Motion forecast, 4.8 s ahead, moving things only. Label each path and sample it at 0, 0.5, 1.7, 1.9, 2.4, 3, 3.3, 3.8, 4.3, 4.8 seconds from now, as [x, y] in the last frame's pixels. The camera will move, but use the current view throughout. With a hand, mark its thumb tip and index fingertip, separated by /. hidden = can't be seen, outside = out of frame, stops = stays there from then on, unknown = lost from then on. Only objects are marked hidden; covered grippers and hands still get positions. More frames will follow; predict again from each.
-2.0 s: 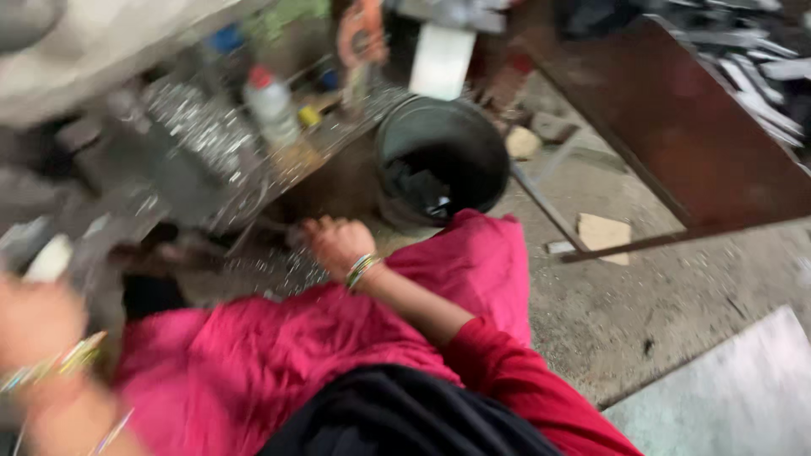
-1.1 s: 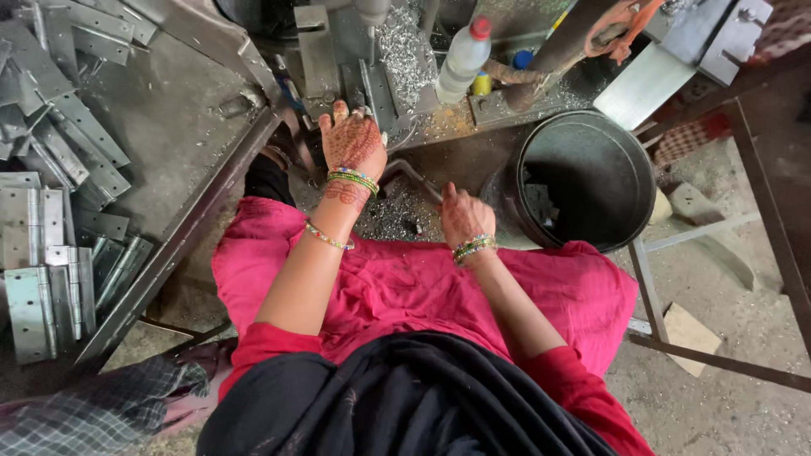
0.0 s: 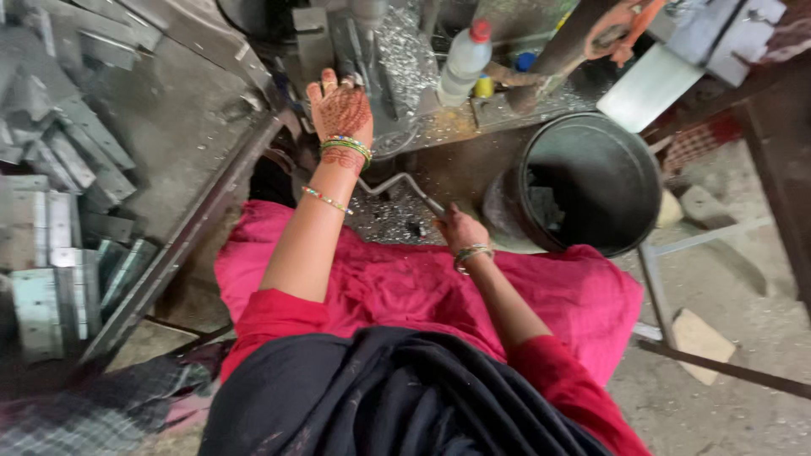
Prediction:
bent metal lever handle: [413, 185] [410, 183] [403, 172] [406, 172] [407, 179] [413, 190] [408, 183] [416, 181] [400, 172] [406, 170]
steel hinge: [354, 53] [339, 37] [354, 97] [352, 87] [343, 67] [353, 66] [344, 46] [344, 39] [241, 118] hidden
left hand: [354, 90]/[349, 90] [343, 68]/[338, 68] [371, 132]/[359, 133] [369, 118]/[356, 113] [364, 113]/[351, 102] [363, 104]/[355, 90] [349, 75]/[342, 72] [348, 78]/[343, 73] [259, 133]/[249, 120] [97, 226]/[54, 213]
right hand: [434, 219]/[450, 208] [434, 217]/[446, 209] [434, 187]/[445, 199] [431, 206]/[445, 201] [437, 210]/[450, 205] [427, 221]/[441, 216] [430, 214]/[444, 206] [431, 217]/[447, 209] [426, 207]/[443, 194] [429, 203]/[447, 191]

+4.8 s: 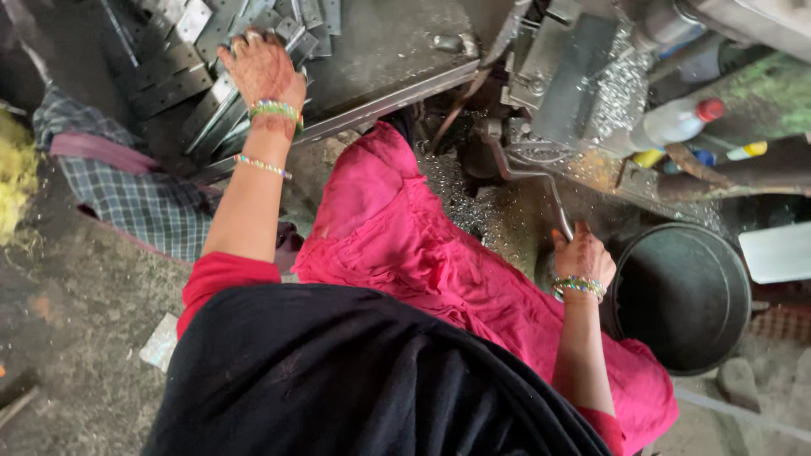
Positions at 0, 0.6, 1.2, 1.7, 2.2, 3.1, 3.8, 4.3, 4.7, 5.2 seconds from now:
bent metal lever handle: [554, 193] [560, 198] [559, 198] [556, 200] [544, 207] [544, 209] [554, 203] [565, 208] [562, 212] [547, 215]
steel hinge: hidden [495, 51] [572, 86] [574, 108] [578, 83] [585, 59] [582, 62] [625, 80] [588, 103] [572, 103]
left hand: [286, 69]/[265, 37] [495, 52]/[493, 23] [544, 123]/[564, 106] [556, 152]/[554, 133] [564, 130]/[555, 115] [571, 86]/[565, 81] [566, 95]/[562, 86] [605, 135]/[613, 122] [577, 137]/[572, 126] [569, 145]/[555, 125]
right hand: [555, 232]/[575, 233] [561, 238]/[579, 240] [559, 238]/[575, 239] [555, 245]/[571, 246] [546, 246]/[558, 252] [542, 244]/[555, 249] [553, 244]/[570, 245] [560, 244]/[579, 243] [565, 240]/[581, 237] [539, 253]/[551, 261]

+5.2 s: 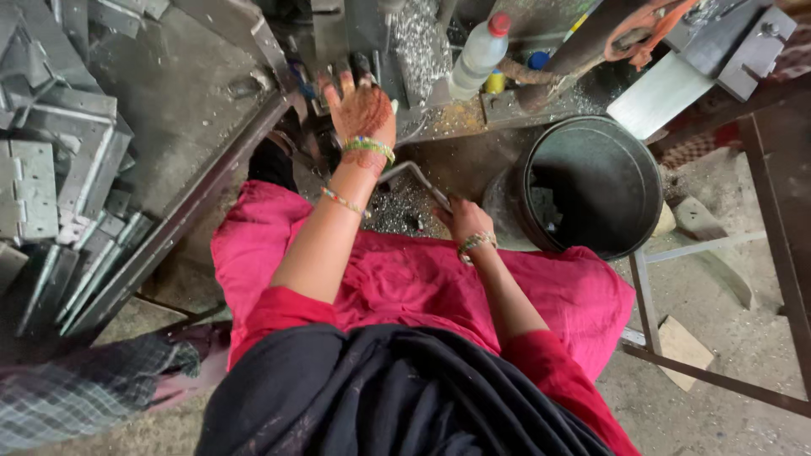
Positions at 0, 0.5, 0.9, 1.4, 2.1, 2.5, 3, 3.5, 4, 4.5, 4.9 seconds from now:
bent metal lever handle: [419, 175] [425, 175] [421, 172] [419, 169] [426, 173] [422, 156] [425, 161] [420, 164] [418, 173] [419, 165] [419, 163]
steel hinge: [373, 70] [378, 66] [372, 46] [369, 24] [330, 31] hidden hidden hidden hidden hidden hidden
steel hinge: [86, 171] [86, 171] [86, 171] [86, 171] [64, 182] [52, 188] [161, 118] [377, 77] [371, 66] [374, 42] [366, 21]
left hand: [394, 107]/[373, 95] [390, 112]/[374, 100] [377, 88]/[366, 79] [372, 74]/[369, 70] [369, 62]/[363, 52] [124, 150]/[111, 155] [178, 116]/[165, 106] [395, 114]/[388, 92] [379, 117]/[365, 107] [374, 93]/[369, 93] [372, 52]/[367, 49]
right hand: [432, 212]/[449, 211] [432, 213]/[448, 208] [426, 203]/[442, 200] [438, 202]/[451, 200] [441, 192]/[455, 193] [440, 191]/[462, 180] [439, 192]/[458, 182] [434, 194]/[452, 184] [430, 205]/[447, 201] [439, 196]/[455, 195] [444, 192]/[456, 196]

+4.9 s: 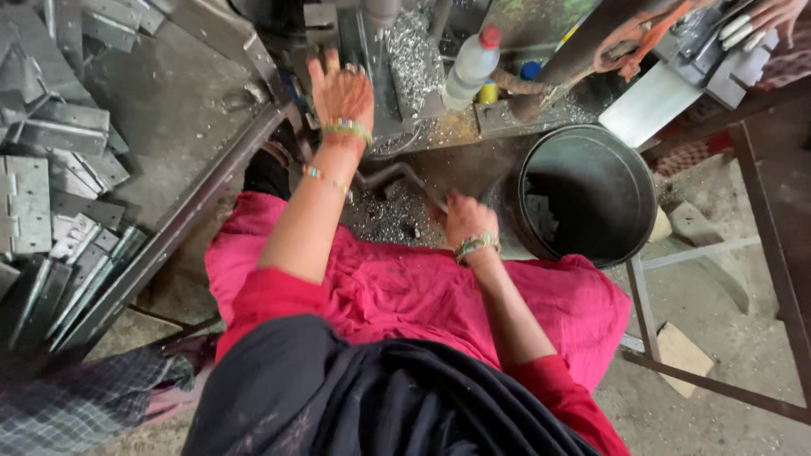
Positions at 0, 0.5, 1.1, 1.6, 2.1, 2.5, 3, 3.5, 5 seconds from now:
steel hinge: [355, 44] [359, 27] [379, 115] [375, 67] [361, 85] [354, 90] [351, 55] [356, 48] hidden
steel hinge: [68, 129] [68, 129] [68, 129] [68, 129] [68, 129] [68, 129] [68, 129] [68, 129] [138, 106]
left hand: [363, 70]/[357, 66] [356, 58]/[350, 54] [376, 159]/[366, 137] [387, 89]/[381, 91] [380, 114]/[366, 111] [371, 130]/[356, 119] [364, 106]/[357, 99] [358, 85]/[353, 77] [156, 93]/[151, 95]
right hand: [440, 207]/[452, 210] [430, 216]/[445, 212] [428, 199]/[449, 189] [430, 201]/[448, 191] [426, 217]/[451, 216] [429, 205]/[442, 210] [429, 211]/[442, 210] [426, 213]/[439, 212] [435, 209]/[454, 200]

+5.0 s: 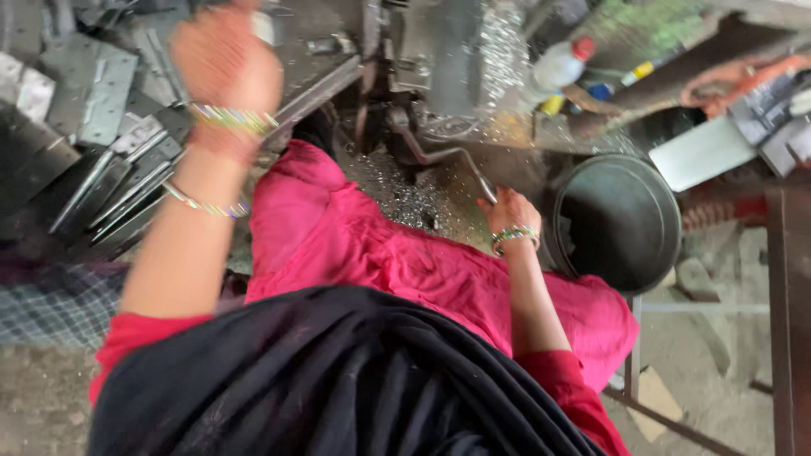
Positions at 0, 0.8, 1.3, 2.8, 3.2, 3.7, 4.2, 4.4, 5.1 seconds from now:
bent metal lever handle: [469, 162] [462, 172] [456, 173] [460, 164] [467, 167] [463, 168] [455, 173] stops
steel hinge: [247, 19] [455, 63] [449, 60] [457, 81] [468, 37] [451, 73] [457, 62] [451, 65] [452, 52]
left hand: [275, 10]/[266, 12] [451, 109]/[438, 95] [435, 100]/[429, 87] [448, 130]/[433, 107] [467, 65]/[457, 66] [449, 116]/[437, 99] [447, 115]/[431, 97] [452, 111]/[435, 96] [435, 81]/[425, 78]
right hand: [479, 201]/[498, 197] [464, 205]/[482, 208] [465, 211]/[481, 209] [469, 195]/[486, 189] [471, 196]/[487, 187] [471, 202]/[489, 202] [459, 210]/[475, 210] stops

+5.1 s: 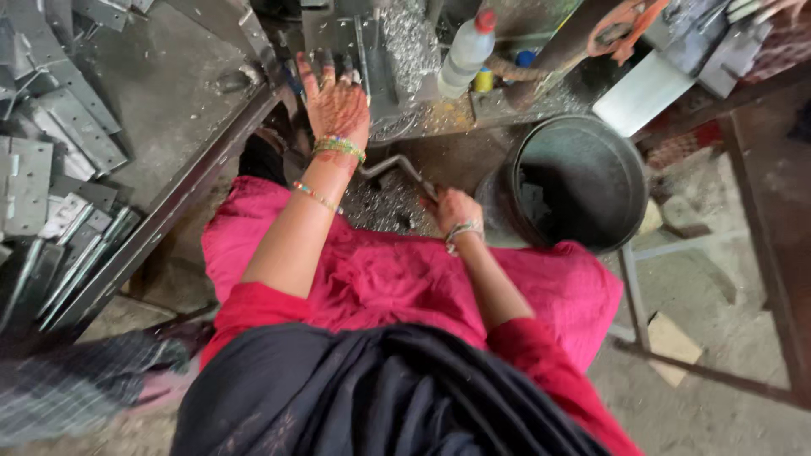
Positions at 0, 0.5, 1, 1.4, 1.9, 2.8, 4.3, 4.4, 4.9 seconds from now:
steel hinge: [360, 53] [362, 39] [360, 33] [352, 23] hidden hidden hidden hidden hidden
steel hinge: hidden hidden hidden hidden hidden [364, 84] [366, 37] [358, 24] [366, 62]
left hand: [358, 84]/[350, 84] [357, 89]/[353, 83] [358, 58]/[352, 52] [351, 59]/[344, 56] [162, 125]/[138, 122] [357, 102]/[347, 78] [367, 68]/[359, 69] [363, 63]/[356, 64] [372, 111]/[357, 98]
right hand: [424, 199]/[440, 198] [428, 194]/[438, 197] [432, 197]/[446, 195] [432, 201]/[444, 199] [433, 196]/[451, 186] [431, 191]/[448, 181] [435, 205]/[450, 205] [437, 204]/[456, 207] [426, 191]/[446, 183]

